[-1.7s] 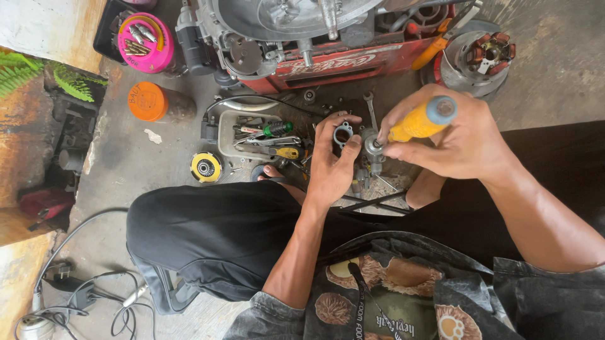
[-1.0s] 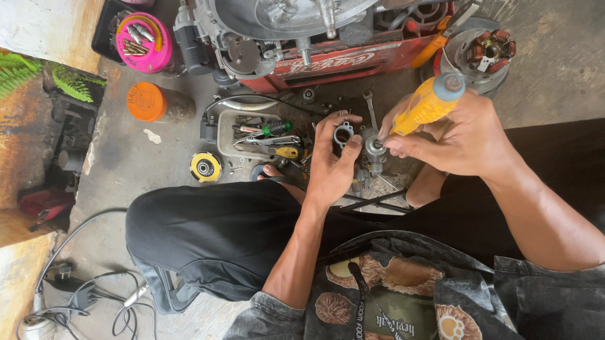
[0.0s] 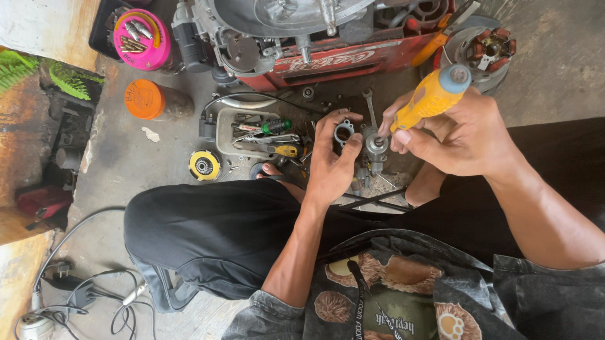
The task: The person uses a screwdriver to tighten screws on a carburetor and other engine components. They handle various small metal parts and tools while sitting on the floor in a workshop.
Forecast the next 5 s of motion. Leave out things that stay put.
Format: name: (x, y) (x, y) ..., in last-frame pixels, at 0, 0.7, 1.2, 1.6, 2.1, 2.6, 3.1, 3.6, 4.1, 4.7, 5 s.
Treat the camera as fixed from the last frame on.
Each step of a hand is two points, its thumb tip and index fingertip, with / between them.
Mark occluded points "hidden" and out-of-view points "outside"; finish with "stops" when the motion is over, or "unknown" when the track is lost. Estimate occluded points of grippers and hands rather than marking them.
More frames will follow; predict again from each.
yellow screwdriver with gray cap: (423, 106) (417, 116) (416, 113) (423, 106) (421, 101) (418, 104) (414, 99) (419, 117) (431, 116) stops
right hand: (402, 134)/(394, 123) (390, 144)/(395, 127) (391, 138)/(394, 130) (399, 136)/(395, 126) (400, 133)/(396, 121) (392, 138)/(393, 126) (389, 138)/(405, 71) (410, 134)/(416, 110) (411, 133)/(412, 105) (410, 140)/(413, 115) (405, 139)/(418, 115)

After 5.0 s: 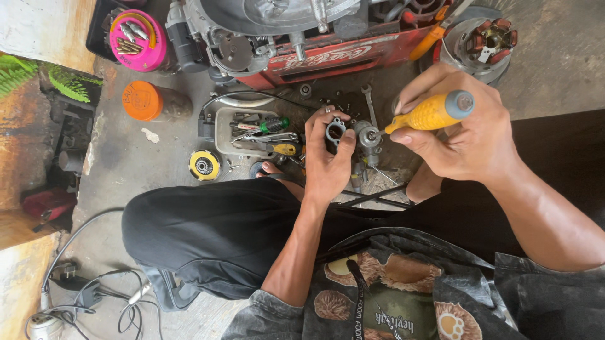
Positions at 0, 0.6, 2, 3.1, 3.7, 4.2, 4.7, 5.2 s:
yellow screwdriver with gray cap: (423, 116) (402, 119) (419, 109) (452, 94) (434, 118) (439, 113) (441, 116) (445, 125)
silver metal carburetor: (354, 141) (327, 128) (335, 126) (362, 139) stops
left hand: (348, 134)/(348, 121) (317, 119)/(309, 118) (332, 114)/(299, 101) (355, 119)/(352, 112) (357, 119)/(354, 113) stops
right hand: (397, 137)/(410, 112) (400, 130)/(414, 110) (397, 123)/(406, 102) (463, 99)/(464, 50) (431, 131)/(427, 103) (441, 122)/(438, 99) (443, 126)/(438, 104) (454, 134)/(441, 132)

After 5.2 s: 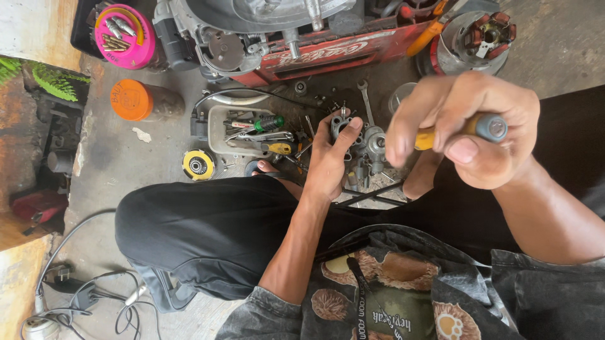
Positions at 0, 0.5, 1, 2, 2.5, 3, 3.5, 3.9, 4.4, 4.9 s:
yellow screwdriver with gray cap: (444, 134) (455, 142) (453, 130) (464, 127) (457, 128) (459, 135) (463, 133) (461, 132) (456, 125) (469, 138)
left hand: (356, 121)/(349, 113) (352, 121)/(342, 110) (355, 120)/(348, 111) (359, 124)/(350, 115) (366, 127)/(359, 119) (365, 126)/(359, 117) (366, 126)/(360, 117) (360, 122)/(350, 115) (354, 123)/(342, 114) (367, 130)/(358, 120)
right hand: (454, 145)/(440, 141) (470, 139)/(449, 154) (465, 133)/(432, 121) (480, 101)/(474, 112) (445, 140)/(419, 132) (464, 149)/(448, 152) (469, 142)/(454, 149) (462, 113)/(459, 145) (458, 98)/(439, 145) (462, 158)/(451, 155)

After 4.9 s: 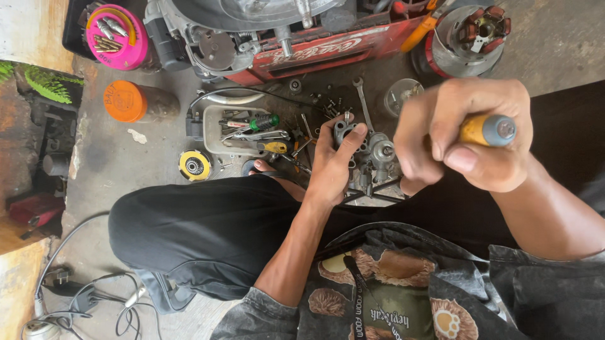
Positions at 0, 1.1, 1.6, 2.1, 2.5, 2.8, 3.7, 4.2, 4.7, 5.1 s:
yellow screwdriver with gray cap: (458, 136) (457, 139) (464, 135) (461, 141) (459, 142) (467, 138) (455, 145) (459, 139) (462, 136) (442, 149)
left hand: (361, 128)/(352, 118) (351, 123)/(341, 115) (356, 124)/(345, 116) (355, 123)/(344, 116) (354, 123)/(345, 116) (353, 122)/(343, 114) (347, 124)/(336, 116) stops
right hand: (451, 156)/(441, 153) (468, 150)/(443, 152) (493, 144)/(456, 147) (490, 154)/(454, 157) (480, 156)/(447, 157) (496, 149)/(461, 152) (485, 139)/(455, 146) (494, 121)/(461, 126) (505, 127)/(456, 131) (467, 161)/(419, 143)

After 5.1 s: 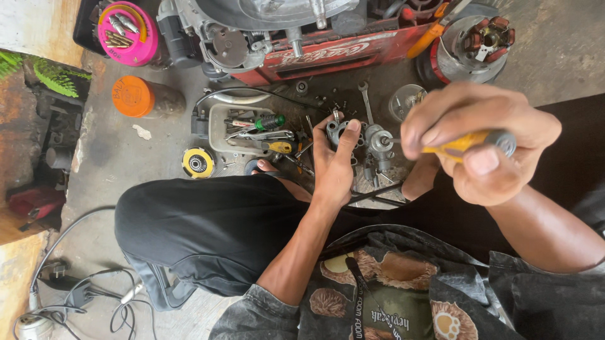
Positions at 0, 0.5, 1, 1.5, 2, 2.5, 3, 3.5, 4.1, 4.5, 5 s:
yellow screwdriver with gray cap: (454, 144) (467, 135) (468, 138) (469, 137) (468, 146) (476, 146) (469, 107) (390, 130) (394, 134) (384, 135) (381, 137)
silver metal carburetor: (362, 141) (364, 143) (364, 143) (364, 142) (364, 142) (363, 142) (341, 134) (331, 137) (329, 141) (317, 134) (310, 131)
left hand: (352, 124)/(341, 117) (356, 125)/(344, 115) (355, 125)/(343, 116) (356, 125)/(342, 115) (355, 125)/(342, 117) (354, 127)/(338, 117) (327, 121)/(317, 106) (313, 127)/(302, 105) (307, 133)/(296, 105) (280, 129)/(282, 101) (263, 133)/(273, 109)
right hand: (478, 154)/(430, 138) (489, 151)/(449, 144) (521, 149)/(447, 148) (491, 149)/(458, 152) (503, 144)/(469, 154) (520, 134)/(482, 143) (462, 117)/(440, 103) (355, 129)/(358, 134) (362, 134)/(350, 130) (351, 152)/(345, 115) (345, 150)/(342, 123)

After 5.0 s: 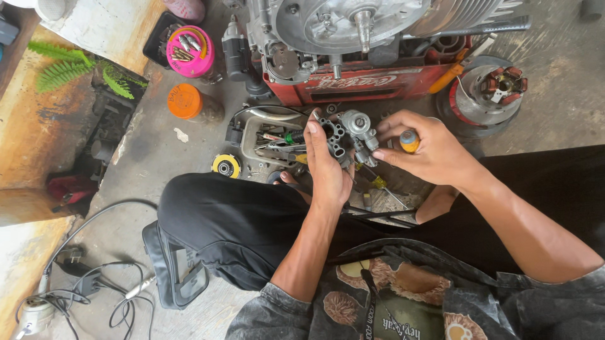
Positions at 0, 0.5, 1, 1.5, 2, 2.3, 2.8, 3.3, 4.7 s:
yellow screwdriver with gray cap: (409, 144) (404, 150) (410, 151) (415, 156) (426, 152) (433, 155) stops
silver metal carburetor: (347, 135) (350, 134) (353, 134) (353, 134) (361, 135) (364, 137) (362, 140) stops
left hand: (308, 131)/(315, 116) (311, 127)/(319, 111) (302, 130)/(321, 103) (308, 135)/(320, 98) (366, 151)/(322, 97) (378, 169)/(328, 97) (365, 165)/(328, 99) (334, 153)/(331, 101) (331, 152)/(330, 100)
right hand: (377, 153)/(376, 130) (378, 152)/(383, 135) (383, 151)/(392, 138) (386, 152)/(398, 139) (394, 153)/(406, 140) (406, 161)/(416, 141) stops

